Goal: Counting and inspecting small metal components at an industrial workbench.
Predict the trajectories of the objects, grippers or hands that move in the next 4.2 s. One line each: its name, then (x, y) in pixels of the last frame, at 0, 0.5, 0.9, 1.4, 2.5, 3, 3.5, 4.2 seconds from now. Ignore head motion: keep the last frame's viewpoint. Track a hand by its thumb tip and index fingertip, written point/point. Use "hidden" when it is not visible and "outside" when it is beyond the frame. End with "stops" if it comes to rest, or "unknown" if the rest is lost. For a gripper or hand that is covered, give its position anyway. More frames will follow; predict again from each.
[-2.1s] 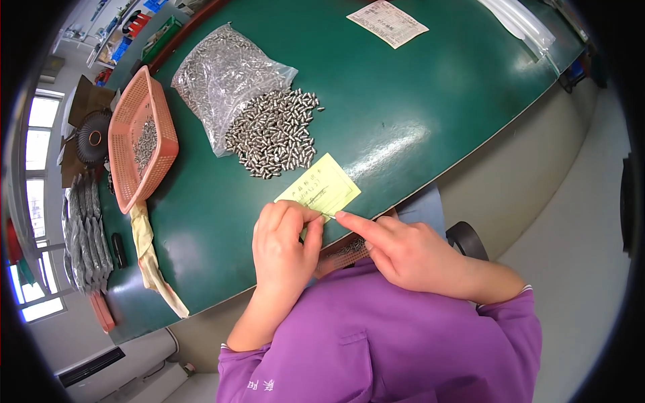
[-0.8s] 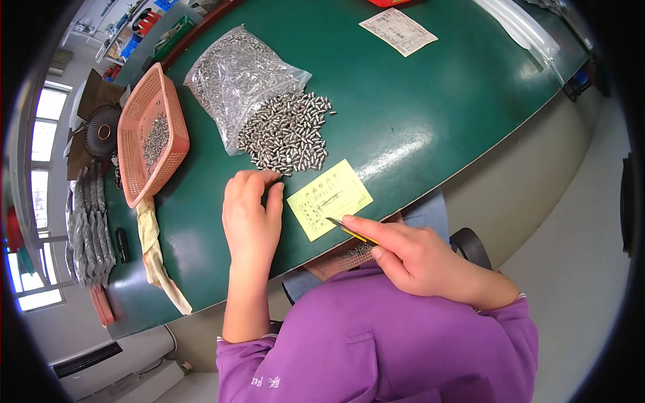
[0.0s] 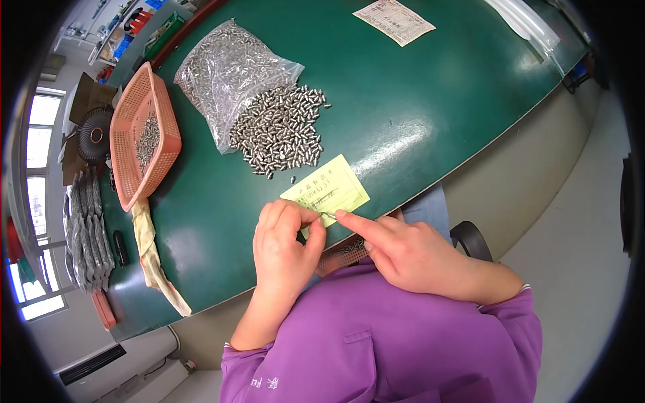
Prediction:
yellow utility knife: (340, 219) (337, 216) (354, 224) (338, 216) (354, 222) (352, 224) (338, 218) (357, 218)
small metal pin: (293, 180) (293, 180) (281, 192) (318, 212) hidden hidden hidden hidden
left hand: (314, 222)/(308, 224) (316, 225)/(312, 224) (276, 194)/(273, 191) (311, 217)/(306, 219) (286, 204)/(279, 198) (288, 201)/(283, 201) (313, 218)/(307, 221) (264, 187)/(258, 181)
right hand: (374, 245)/(340, 212) (375, 245)/(338, 213) (380, 240)/(348, 208) (372, 245)/(341, 210) (379, 240)/(348, 206) (376, 243)/(345, 209) (372, 245)/(340, 212) (383, 236)/(352, 203)

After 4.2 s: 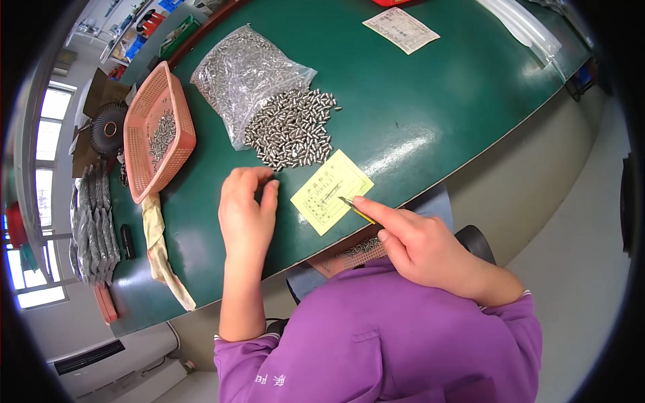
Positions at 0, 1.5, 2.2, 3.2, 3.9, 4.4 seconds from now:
yellow utility knife: (364, 215) (360, 223) (363, 223) (345, 217) (357, 219) (347, 180)
left hand: (275, 185)/(269, 179) (331, 233)/(328, 228) (277, 192)/(272, 191) (323, 218)/(316, 220) (277, 188)/(272, 183) (273, 210)/(269, 207)
right hand: (388, 233)/(360, 200) (382, 241)/(354, 205) (386, 240)/(356, 208) (379, 244)/(347, 211) (381, 239)/(351, 203) (381, 219)/(347, 179)

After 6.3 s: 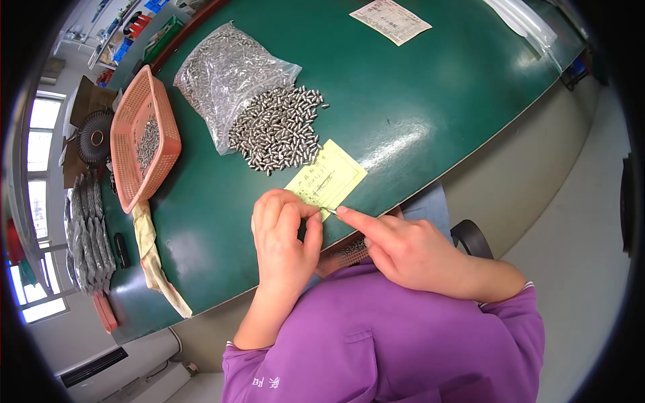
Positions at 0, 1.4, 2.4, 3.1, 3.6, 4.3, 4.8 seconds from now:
yellow utility knife: (340, 215) (363, 220) (342, 212) (361, 214) (363, 213) (355, 217) (342, 212)
left hand: (314, 216)/(311, 212) (295, 175)/(288, 175) (315, 210)/(310, 213) (310, 200)/(304, 194) (306, 187)/(304, 183) (314, 212)/(310, 206) (315, 212)/(309, 210)
right hand: (375, 241)/(343, 209) (386, 237)/(360, 204) (377, 240)/(346, 204) (383, 233)/(355, 198) (386, 231)/(361, 197) (377, 237)/(351, 202) (375, 241)/(346, 207)

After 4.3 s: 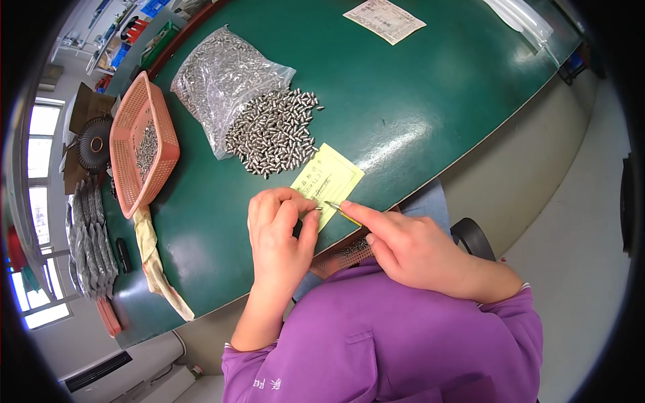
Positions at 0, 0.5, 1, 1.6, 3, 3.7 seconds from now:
yellow utility knife: (352, 219) (340, 214) (334, 212) (352, 221) (335, 212) hidden
left hand: (311, 214)/(308, 208) (312, 214)/(307, 213) (313, 216)/(308, 216) (262, 179)/(256, 178) (313, 220)/(309, 219) (278, 178)/(273, 176)

